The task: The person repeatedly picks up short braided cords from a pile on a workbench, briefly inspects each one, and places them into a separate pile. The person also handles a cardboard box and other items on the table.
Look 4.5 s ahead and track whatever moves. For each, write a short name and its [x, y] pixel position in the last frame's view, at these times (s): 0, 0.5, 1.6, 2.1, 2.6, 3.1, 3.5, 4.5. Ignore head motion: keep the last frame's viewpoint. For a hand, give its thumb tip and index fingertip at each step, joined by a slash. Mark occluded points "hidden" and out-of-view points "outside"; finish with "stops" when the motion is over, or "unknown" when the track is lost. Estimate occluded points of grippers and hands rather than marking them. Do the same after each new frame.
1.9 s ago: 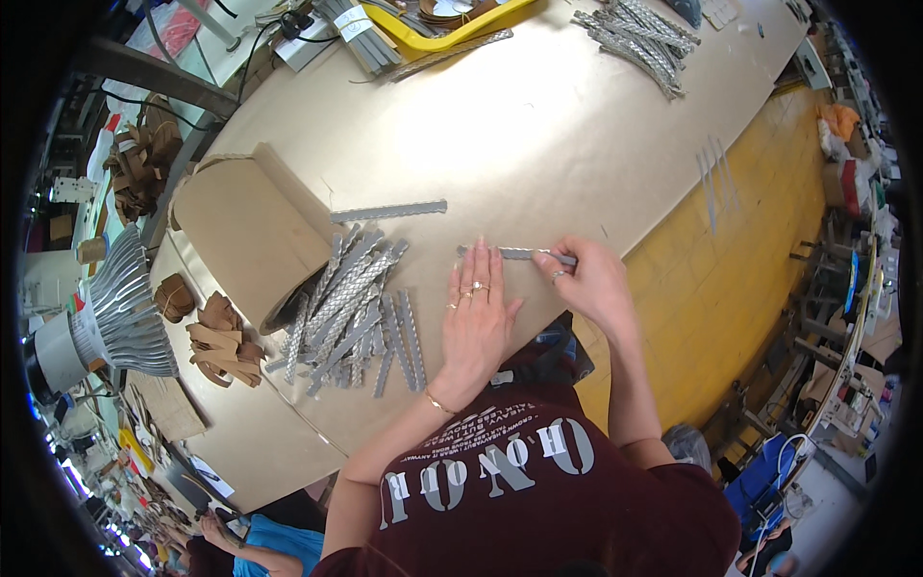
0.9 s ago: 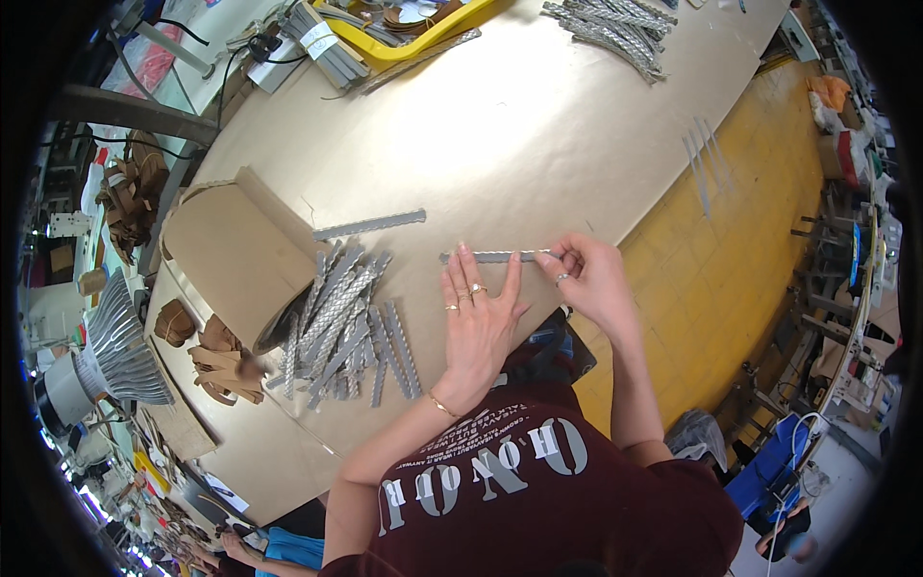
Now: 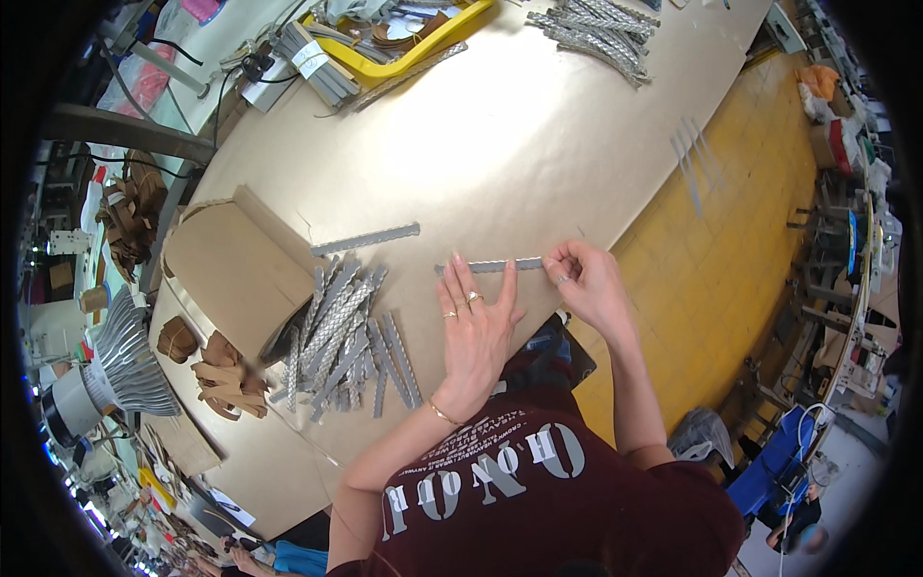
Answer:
grey-backed braided strip: [495, 265] [496, 263] [492, 263] [371, 229] [417, 231] hidden hidden hidden
loose heap of grey-backed braided strips: [342, 335] [342, 335] [342, 335] [358, 337] [355, 330] [358, 364] [361, 356] [369, 343]
left hand: [515, 307]/[508, 258] [516, 307]/[508, 259] [479, 338]/[461, 300] [358, 360]/[304, 348] [417, 344]/[334, 319] [328, 392]/[275, 381] [328, 380]/[300, 365] unknown
right hand: [550, 263]/[554, 264] [551, 261]/[557, 251] [514, 270]/[523, 253] [397, 229]/[380, 194] [447, 236]/[450, 223] [438, 370]/[344, 333] [437, 357]/[342, 340] [338, 286]/[285, 262]

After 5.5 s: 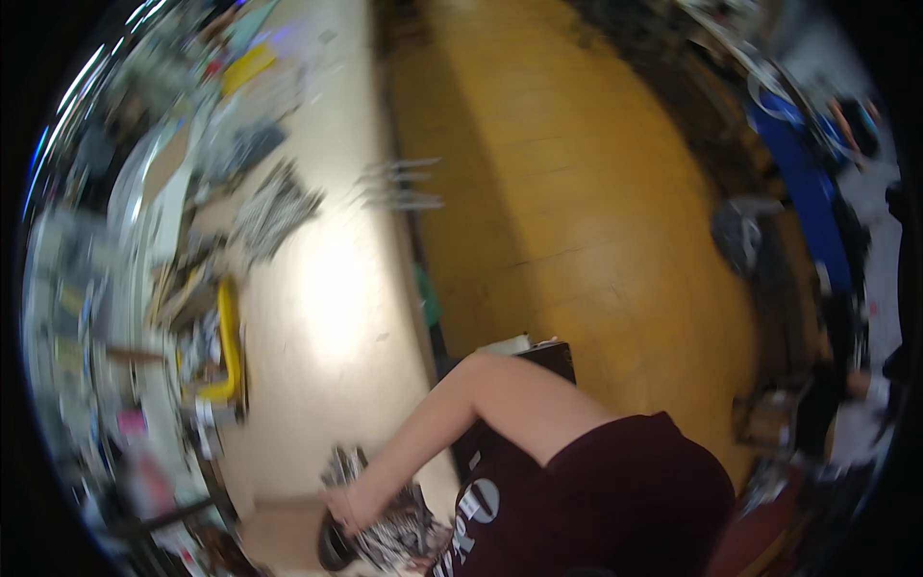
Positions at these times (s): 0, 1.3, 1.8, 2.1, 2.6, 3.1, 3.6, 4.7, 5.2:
long braided strip with brown backing: [247, 369] [247, 369] [247, 369] [247, 369] [249, 376] [285, 463] [274, 524] [334, 564] [328, 559]
right hand: [369, 527]/[358, 523] [412, 478]/[350, 464] [268, 203]/[262, 188] [255, 220]/[244, 206] [258, 345]/[252, 334] [309, 436]/[312, 428] [319, 501]/[304, 486] [364, 507]/[380, 506] [351, 498]/[364, 499]

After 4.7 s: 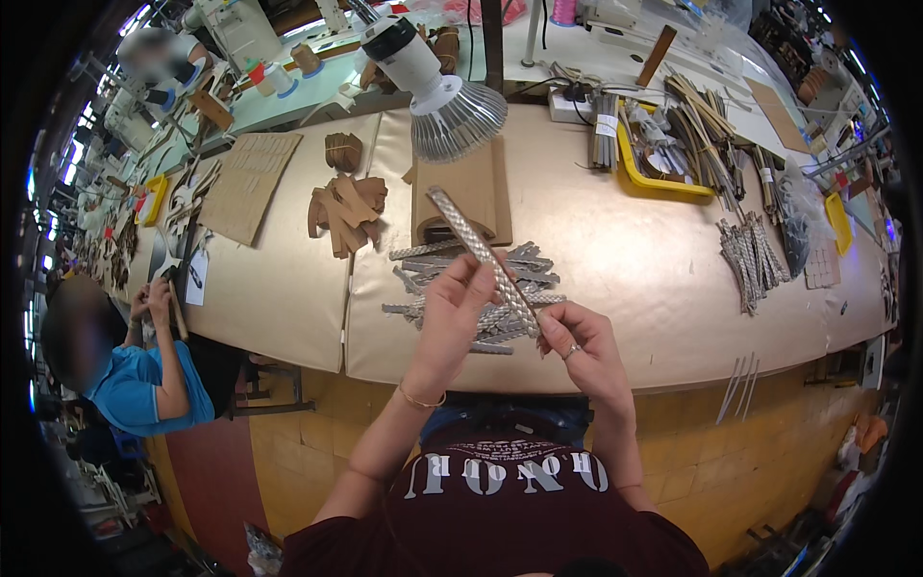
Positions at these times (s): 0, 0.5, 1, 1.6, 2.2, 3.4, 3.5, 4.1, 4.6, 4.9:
long braided strip with brown backing: [486, 260] [495, 256] [509, 256] [496, 236] [529, 214] [487, 207] [479, 206] [466, 226] [527, 230] [527, 238]
left hand: [490, 267]/[506, 261] [524, 295]/[531, 280] [518, 298]/[523, 285] [513, 283]/[517, 278] [541, 250]/[534, 251] [508, 240]/[512, 240] [500, 240]/[506, 239] [481, 258]/[506, 249] [532, 268]/[549, 265] [516, 237]/[530, 232]
right hand: [543, 318]/[533, 330] [557, 309]/[541, 312] [538, 319]/[527, 326] [533, 307]/[520, 314] [568, 295]/[559, 299] [536, 293]/[534, 289] [528, 292]/[526, 288] [505, 310]/[516, 311] [545, 308]/[546, 308] [548, 313]/[549, 313]

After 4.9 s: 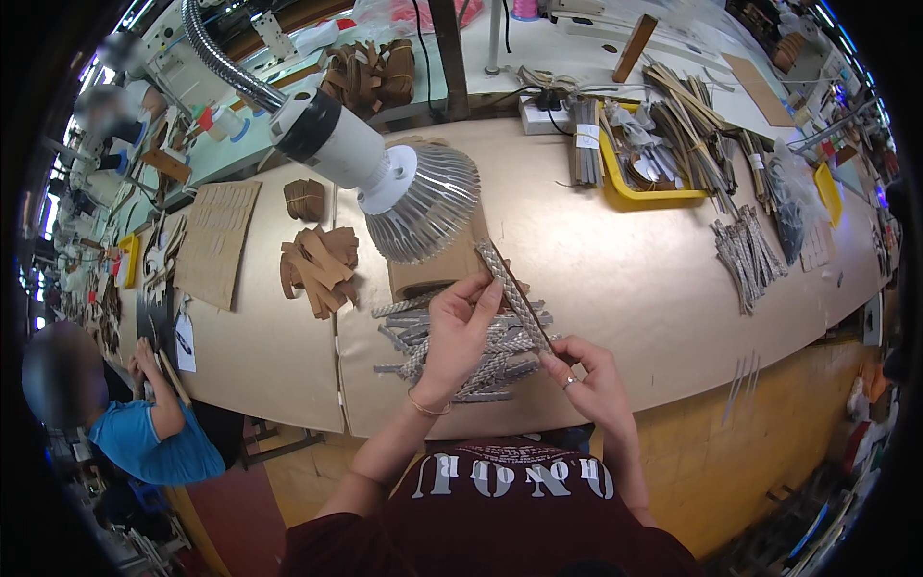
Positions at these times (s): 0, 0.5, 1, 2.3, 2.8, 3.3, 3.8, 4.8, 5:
long braided strip with brown backing: [515, 297] [573, 239] [640, 158] [638, 150] stops
small bunch of silver braided cords: hidden hidden hidden hidden hidden hidden [762, 238] [788, 238] [747, 290]
left hand: [502, 291]/[516, 280] [504, 299]/[505, 274] [501, 343]/[507, 329] [524, 364]/[534, 350] [534, 378]/[545, 364] [540, 377]/[551, 363] [549, 386]/[562, 372] [547, 386]/[559, 370] [554, 389]/[566, 373]
right hand: [544, 359]/[545, 356] [597, 295]/[595, 282] [618, 204]/[647, 183] [731, 270]/[747, 260] [736, 263]/[757, 247] [743, 255]/[758, 246] [767, 251]/[771, 251] [770, 252]/[769, 252] [733, 280]/[738, 270]

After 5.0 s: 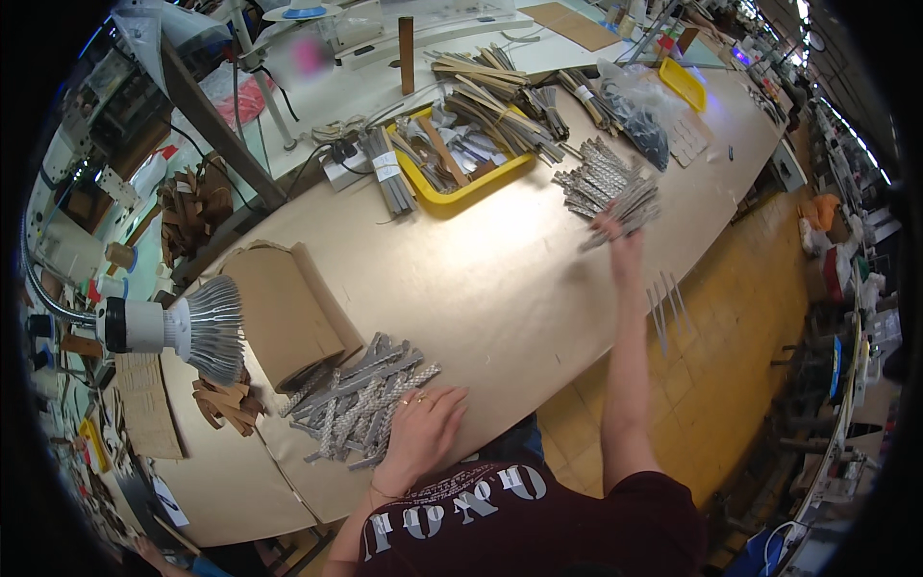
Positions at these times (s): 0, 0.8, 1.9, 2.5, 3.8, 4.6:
short silver braided cord: hidden hidden [480, 282] [423, 352] [432, 297] [432, 297]
short silver braided cord: hidden hidden hidden hidden [428, 334] [394, 272]
small bunch of silver braided cords: [620, 221] [552, 219] [555, 227] stops
left hand: [460, 412]/[463, 394] [464, 417]/[466, 400] [450, 313]/[463, 294] [385, 305]/[414, 312] [401, 303]/[427, 302] [407, 270]/[379, 243]
right hand: [600, 220]/[603, 207] [550, 240]/[568, 228] [511, 292]/[506, 298] [441, 382]/[462, 406] [451, 361]/[455, 373] [563, 241]/[575, 235]

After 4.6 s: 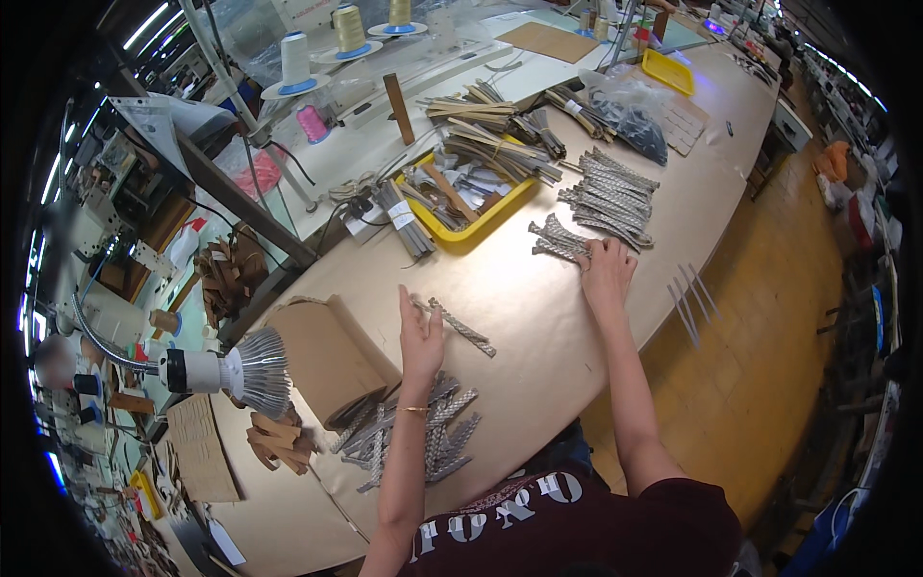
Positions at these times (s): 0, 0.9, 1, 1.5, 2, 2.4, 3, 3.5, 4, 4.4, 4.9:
short silver braided cord: [424, 310] [453, 308] stops
short silver braided cord: hidden [439, 385] [437, 397] [461, 290] [476, 281] stops
short silver braided cord: hidden [559, 267] [559, 267] [559, 267] [559, 260] [585, 243] [481, 356] [451, 388] [455, 307] stops
left hand: [435, 307]/[406, 286] [401, 345]/[434, 345] [394, 353]/[425, 355] [392, 345]/[389, 322] [384, 417]/[393, 406] [516, 424]/[524, 412] [467, 363]/[468, 337] [414, 359]/[441, 357] [475, 377]/[454, 353] [523, 397]/[525, 383] [517, 421]/[519, 408]
right hand: [579, 255]/[589, 247] [470, 414]/[479, 417] [466, 425]/[479, 429] [496, 306]/[504, 297] [566, 279]/[579, 271] [604, 247]/[614, 239] [524, 361]/[522, 361] [490, 415]/[512, 434] [521, 291]/[534, 264] [599, 252]/[610, 243] [614, 235]/[623, 234]

